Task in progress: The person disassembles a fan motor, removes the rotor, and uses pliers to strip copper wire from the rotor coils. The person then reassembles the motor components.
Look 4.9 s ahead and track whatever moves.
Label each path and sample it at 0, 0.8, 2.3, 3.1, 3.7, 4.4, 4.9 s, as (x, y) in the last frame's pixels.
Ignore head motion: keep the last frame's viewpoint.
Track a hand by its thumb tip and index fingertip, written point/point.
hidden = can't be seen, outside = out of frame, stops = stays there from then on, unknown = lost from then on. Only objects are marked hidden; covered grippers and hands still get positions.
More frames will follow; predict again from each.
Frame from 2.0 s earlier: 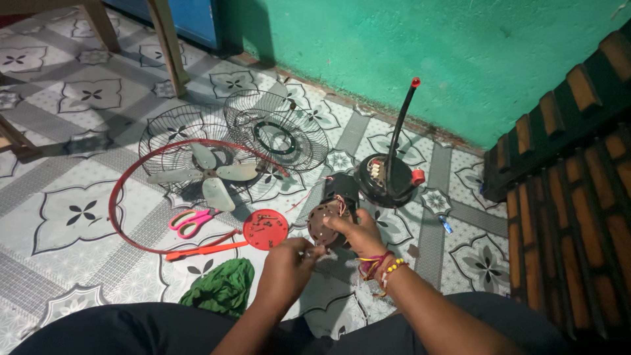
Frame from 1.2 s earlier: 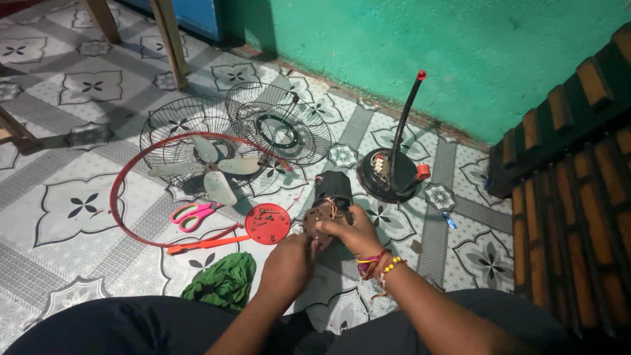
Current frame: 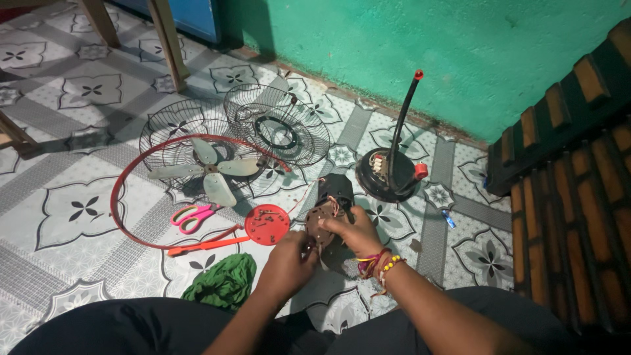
left hand: (317, 252)/(311, 244) (315, 247)/(309, 248) (304, 261)/(312, 244) (317, 252)/(311, 248) (317, 247)/(310, 249) (317, 246)/(313, 252) (311, 241)/(310, 252)

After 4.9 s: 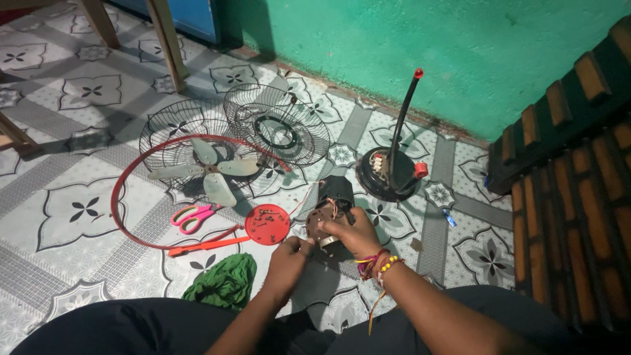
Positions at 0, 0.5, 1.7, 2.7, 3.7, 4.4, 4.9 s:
left hand: (310, 240)/(310, 251) (310, 241)/(313, 260) (310, 242)/(314, 263) (307, 238)/(305, 257) (309, 242)/(315, 264) (314, 247)/(308, 249) (295, 239)/(302, 260)

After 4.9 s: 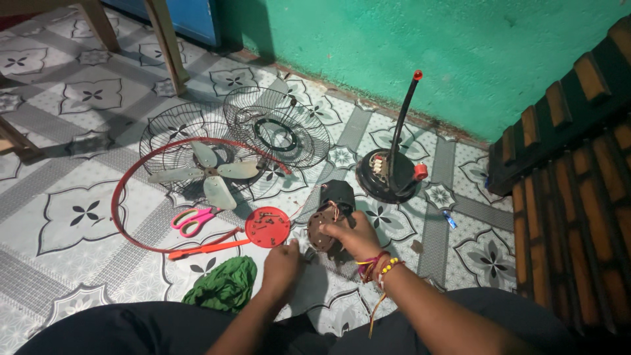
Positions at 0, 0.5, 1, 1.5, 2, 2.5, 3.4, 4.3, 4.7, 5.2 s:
fan motor with black housing: (331, 216) (331, 215) (333, 215) (335, 217) (330, 221) (321, 225) (327, 224) (324, 218) (320, 219) (318, 218)
small silver wrench: hidden hidden hidden hidden hidden hidden hidden (293, 241) (305, 247) (306, 246)
left hand: (295, 240)/(302, 261) (277, 237)/(272, 239) (316, 277)/(308, 261) (305, 265)/(305, 265) (246, 225)/(243, 231) (316, 238)/(315, 247) (296, 238)/(280, 231) (309, 247)/(305, 246) (306, 249)/(298, 250) (308, 251)/(303, 249)
right hand: (324, 228)/(326, 225) (324, 226)/(340, 217) (326, 225)/(339, 219) (328, 227)/(337, 222) (326, 225)/(332, 224) (327, 224)/(318, 226) (319, 233)/(315, 228) (317, 226)/(317, 226) (311, 230)/(309, 222) (311, 232)/(311, 226)

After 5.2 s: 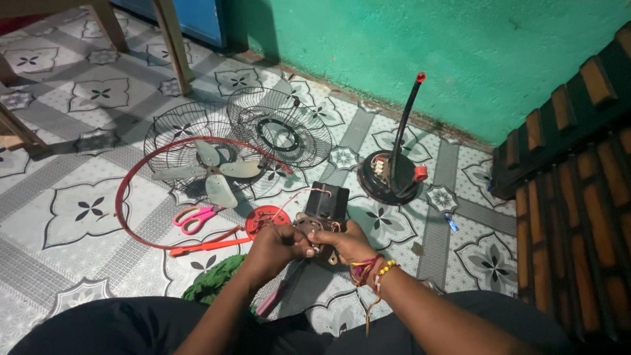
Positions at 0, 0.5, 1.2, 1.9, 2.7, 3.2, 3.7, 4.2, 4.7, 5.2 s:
fan motor with black housing: (322, 221) (332, 217) (334, 216) (319, 218) (337, 208) (334, 208) (324, 209) stops
small silver wrench: (310, 248) (320, 249) hidden hidden (317, 237) (332, 243) (310, 239) (337, 243) (316, 247) (325, 233)
left hand: (312, 252)/(307, 251) (319, 253)/(306, 254) (349, 288)/(344, 265) (350, 259)/(347, 253) (305, 243)/(300, 252) (360, 265)/(351, 260) (295, 230)/(289, 246) (357, 256)/(351, 246) (307, 250)/(297, 249) (317, 219)/(321, 225)
right hand: (315, 234)/(315, 228) (325, 222)/(338, 223) (324, 225)/(340, 224) (315, 236)/(315, 236) (330, 209)/(344, 209) (326, 216)/(343, 211) (321, 221)/(337, 216) (326, 223)/(344, 216) (323, 216)/(343, 213) (323, 226)/(339, 219)

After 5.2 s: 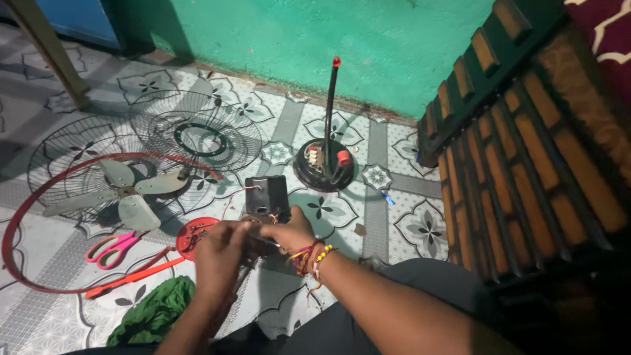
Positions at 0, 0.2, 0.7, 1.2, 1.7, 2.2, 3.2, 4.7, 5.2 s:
fan motor with black housing: (265, 212) (269, 214) (270, 217) (264, 219) (267, 218) (266, 222) (264, 217) (259, 242) (253, 240)
small silver wrench: (258, 238) (256, 244) (251, 258) hidden hidden hidden hidden hidden hidden
left hand: (247, 225)/(253, 230) (240, 243)/(232, 254) (250, 267)/(247, 255) (265, 247)/(254, 261) (276, 271)/(260, 248) (270, 278)/(264, 269) (261, 253)/(258, 243) (233, 231)/(250, 247) (225, 231)/(248, 243)
right hand: (262, 230)/(279, 219) (261, 226)/(264, 219) (262, 218)/(267, 215) (252, 232)/(263, 234) (257, 229)/(278, 222) (258, 230)/(278, 223) (253, 231)/(270, 229) (259, 235)/(254, 237) (259, 228)/(254, 237)

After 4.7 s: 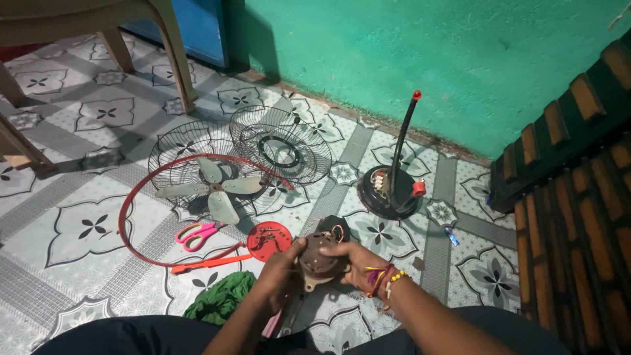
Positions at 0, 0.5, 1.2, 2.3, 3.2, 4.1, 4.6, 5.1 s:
pink-handled screwdriver: (274, 320) (274, 320) hidden hidden (293, 228) (298, 244) (315, 248) (316, 242)
left hand: (302, 239)/(313, 257) (294, 237)/(310, 252) (312, 249)/(321, 257) (287, 306)/(281, 300) (311, 235)/(304, 228) (303, 247)/(302, 250) (318, 255)/(320, 252) (322, 260)/(317, 262)
right hand: (323, 248)/(316, 248) (325, 241)/(317, 248) (322, 241)/(317, 244) (322, 252)/(327, 239) (322, 260)/(318, 245) (319, 262)/(316, 248) (323, 263)/(319, 248) (328, 268)/(320, 251)

